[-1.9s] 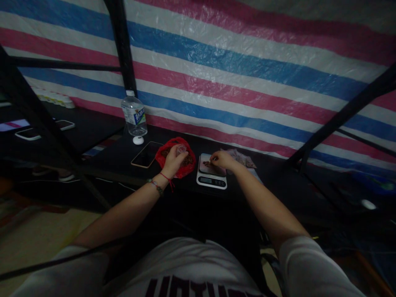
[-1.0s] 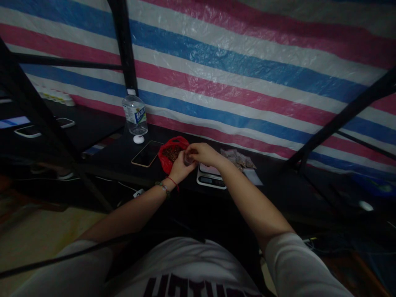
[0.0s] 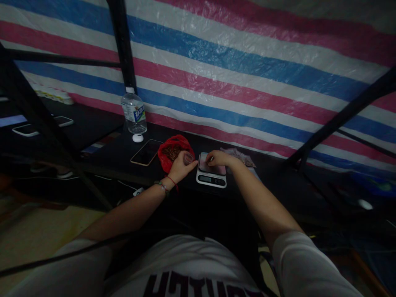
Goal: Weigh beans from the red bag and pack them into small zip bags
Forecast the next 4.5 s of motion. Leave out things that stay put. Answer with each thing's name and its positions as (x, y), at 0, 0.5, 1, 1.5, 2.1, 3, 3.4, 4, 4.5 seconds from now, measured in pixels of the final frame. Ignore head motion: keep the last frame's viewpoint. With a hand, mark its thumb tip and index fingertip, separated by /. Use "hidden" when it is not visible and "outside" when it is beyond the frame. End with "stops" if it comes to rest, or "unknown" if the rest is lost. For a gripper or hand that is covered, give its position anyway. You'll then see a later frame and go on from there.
small clear zip bag: (188, 158) (189, 159) (190, 160) (189, 158) (189, 159) (202, 168) (212, 174) stops
left hand: (197, 162)/(191, 156) (198, 163)/(192, 157) (199, 164)/(193, 156) (198, 162)/(191, 157) (198, 163)/(192, 157) (208, 176)/(203, 163) (212, 184)/(213, 178) (208, 170)/(207, 170) (206, 167)/(204, 167)
right hand: (210, 165)/(206, 164) (211, 163)/(207, 161) (194, 159)/(189, 157) (208, 156)/(206, 156) (206, 164)/(204, 163) (204, 171)/(202, 170) (221, 168)/(220, 163) (217, 173)/(218, 173) (219, 169)/(219, 170)

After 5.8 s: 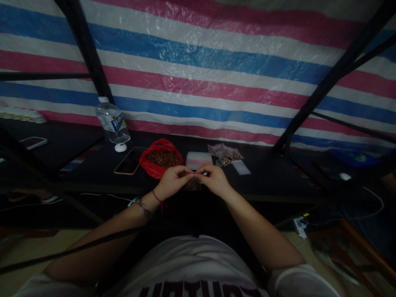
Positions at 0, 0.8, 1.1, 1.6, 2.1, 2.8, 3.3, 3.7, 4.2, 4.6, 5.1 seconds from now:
small clear zip bag: (194, 180) (214, 152) (226, 145) (227, 150) (227, 150) (227, 150) hidden hidden hidden hidden hidden
left hand: (195, 175)/(193, 175) (183, 160)/(184, 160) (184, 165)/(183, 168) (158, 162)/(162, 161) (162, 166)/(165, 162) (152, 157)/(153, 154) (149, 164)/(148, 168) unknown
right hand: (195, 175)/(195, 176) (215, 154)/(214, 156) (228, 140)/(228, 145) (217, 165)/(219, 157) (219, 168)/(219, 159) (210, 161)/(211, 150) (179, 159)/(179, 158) (175, 164)/(172, 163) (168, 165)/(166, 161) (165, 164)/(162, 160) (164, 167)/(157, 162)

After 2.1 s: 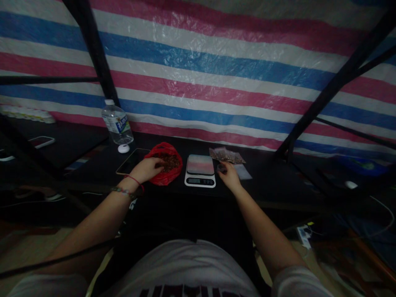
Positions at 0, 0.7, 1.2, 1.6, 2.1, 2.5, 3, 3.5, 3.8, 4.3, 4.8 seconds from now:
red plastic bag of beans: (164, 163) (163, 165) (156, 165) (154, 163) (156, 162) (157, 162) (160, 163) (158, 162) (157, 163) (155, 163) (156, 156)
handful of brown beans: hidden hidden hidden hidden hidden (164, 161) (164, 163) (164, 161) (183, 154) (199, 164) hidden
left hand: (163, 168)/(166, 165) (153, 159)/(154, 157) (150, 166)/(149, 170) unknown
right hand: (219, 172)/(220, 163) (211, 164)/(211, 154) (180, 161)/(179, 161) (176, 167)/(173, 166) (168, 168)/(166, 164) (165, 167)/(163, 162) (165, 169)/(158, 164) (165, 166)/(163, 158) (182, 160)/(182, 152) (194, 155)/(195, 142) (175, 146)/(176, 148)

